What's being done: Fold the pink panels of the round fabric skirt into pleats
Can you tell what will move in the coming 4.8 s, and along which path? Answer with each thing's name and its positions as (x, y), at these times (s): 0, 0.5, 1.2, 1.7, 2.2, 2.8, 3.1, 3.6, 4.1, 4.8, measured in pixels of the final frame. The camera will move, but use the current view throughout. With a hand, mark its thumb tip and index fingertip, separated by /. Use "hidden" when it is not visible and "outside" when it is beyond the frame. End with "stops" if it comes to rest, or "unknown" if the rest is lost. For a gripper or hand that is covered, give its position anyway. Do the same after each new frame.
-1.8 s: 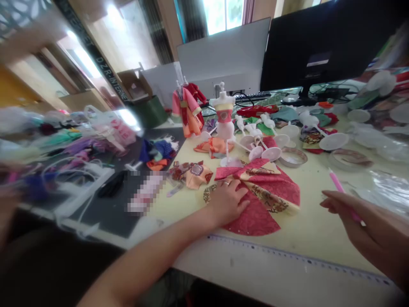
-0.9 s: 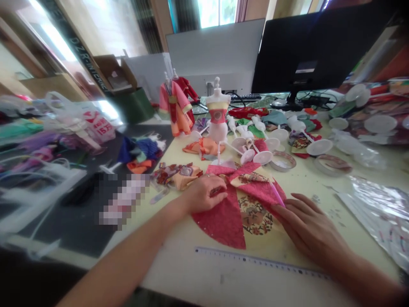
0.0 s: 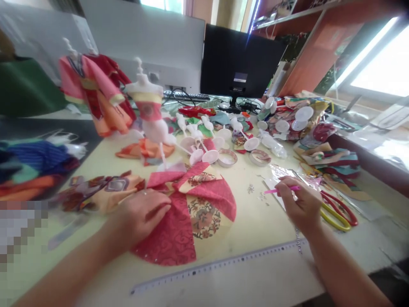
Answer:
pink pen-shaped craft tool: (284, 189) (284, 188) (277, 198) (273, 204) (281, 202) (209, 264) (210, 262) (227, 267) (231, 241) (216, 246)
left hand: (167, 206)/(171, 205) (166, 209)/(170, 204) (165, 209)/(169, 204) (169, 212)/(173, 209) (171, 215)/(175, 212) (203, 248)/(205, 260) (198, 239)/(202, 241) (191, 228)/(196, 231) (188, 225)/(193, 227) (187, 225)/(193, 226)
right hand: (281, 184)/(279, 192) (279, 181)/(281, 191) (278, 183)/(277, 189) (273, 204)/(271, 206) (280, 200)/(279, 204) (204, 244)/(198, 245) (208, 244)/(195, 238) (215, 244)/(203, 236) (238, 247)/(225, 239) (216, 253)/(208, 245)

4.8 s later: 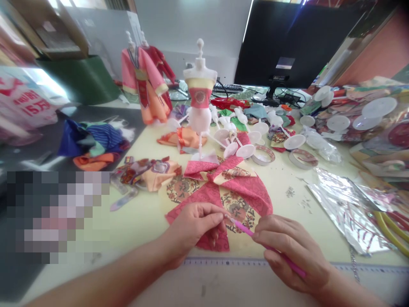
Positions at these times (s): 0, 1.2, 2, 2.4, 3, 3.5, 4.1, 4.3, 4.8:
pink pen-shaped craft tool: (267, 245) (234, 266) (236, 269) (235, 269) (223, 263) (229, 265) stops
left hand: (226, 215)/(231, 218) (195, 230)/(188, 241) (202, 237)/(197, 247) (204, 238)/(197, 246) (206, 240)/(200, 245) (204, 234)/(199, 245) (207, 238)/(202, 245) stops
right hand: (270, 252)/(255, 241) (239, 280)/(229, 274) (232, 272)/(228, 275) (230, 274)/(229, 277) (229, 277)/(225, 275) (232, 274)/(228, 277) stops

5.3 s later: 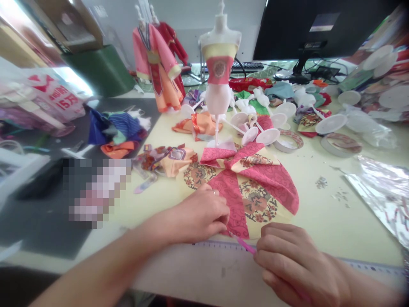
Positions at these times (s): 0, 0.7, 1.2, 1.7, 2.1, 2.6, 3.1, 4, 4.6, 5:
pink pen-shaped craft tool: (262, 259) (283, 197) (281, 191) (287, 191) (286, 194) (301, 196) outside (394, 195) (402, 197) outside
left hand: (227, 225)/(221, 229) (221, 194)/(223, 190) (206, 176)/(213, 174) (208, 176)/(212, 174) (211, 175)/(214, 174) (212, 176)/(215, 174) (214, 178)/(215, 177) (216, 181)/(214, 177) stops
right hand: (267, 265)/(257, 268) (294, 229)/(273, 209) (278, 208)/(267, 196) (284, 206)/(272, 196) (285, 209)/(270, 197) (298, 209)/(278, 193) (395, 184)/(383, 189) (389, 188)/(388, 204) (393, 187)/(388, 200) outside/(398, 198)

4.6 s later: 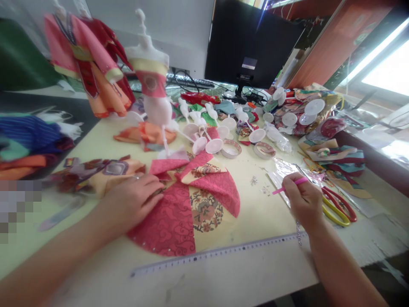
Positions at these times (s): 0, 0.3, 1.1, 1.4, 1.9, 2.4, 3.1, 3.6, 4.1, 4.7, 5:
pink pen-shaped craft tool: (289, 186) (296, 183) (284, 186) (289, 186) (294, 184) (274, 189) (290, 189) (232, 202) (219, 203) (214, 230) (196, 249)
left hand: (163, 194)/(165, 190) (163, 194)/(164, 190) (163, 195)/(165, 190) (163, 195)/(164, 189) (164, 195)/(165, 190) (164, 196)/(166, 191) (165, 196)/(168, 190) (185, 212)/(204, 214) (193, 221)/(201, 231) (176, 197)/(194, 200) (176, 199)/(194, 202)
right hand: (285, 180)/(285, 189) (292, 176)/(288, 187) (279, 181)/(282, 193) (286, 180)/(284, 190) (290, 177)/(286, 188) (270, 185)/(270, 193) (285, 183)/(282, 196) (235, 189)/(232, 202) (219, 192)/(217, 204) (214, 219)/(199, 218) (201, 228)/(186, 231)

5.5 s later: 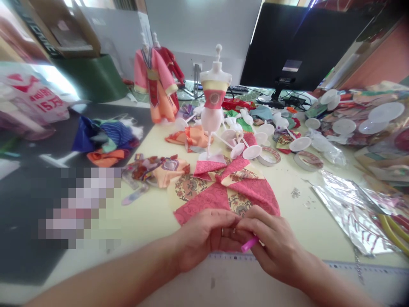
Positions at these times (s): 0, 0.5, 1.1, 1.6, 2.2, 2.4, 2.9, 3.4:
pink pen-shaped craft tool: (250, 244) (253, 242) (258, 243) (276, 234) (276, 221) (271, 224) (272, 223) (263, 225)
left hand: (238, 216)/(252, 226) (246, 228)/(252, 233) (245, 225)/(247, 234) (241, 223)/(241, 227) (233, 229)/(245, 226) (239, 235)/(251, 228) (248, 233)/(246, 240) (248, 236)/(246, 237)
right hand: (249, 231)/(242, 236) (248, 231)/(240, 233) (251, 231)/(243, 232) (261, 224)/(257, 230) (252, 221)/(253, 231) (249, 223)/(251, 235) (249, 220)/(249, 229) (243, 223)/(245, 234)

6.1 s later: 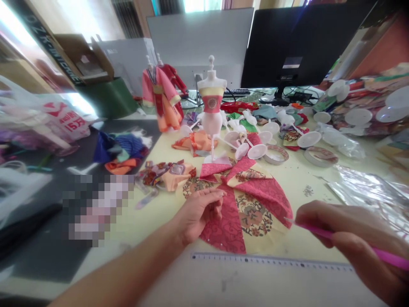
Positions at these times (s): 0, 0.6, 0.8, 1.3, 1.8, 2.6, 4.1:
pink pen-shaped craft tool: (288, 246) (272, 240) (270, 240) (268, 238) (269, 237) (265, 238) (254, 270)
left hand: (225, 194)/(222, 197) (231, 199)/(229, 202) (231, 200)/(229, 202) (231, 203)/(230, 204) (232, 203)/(231, 205) (233, 204)/(231, 206) (236, 210)/(229, 217)

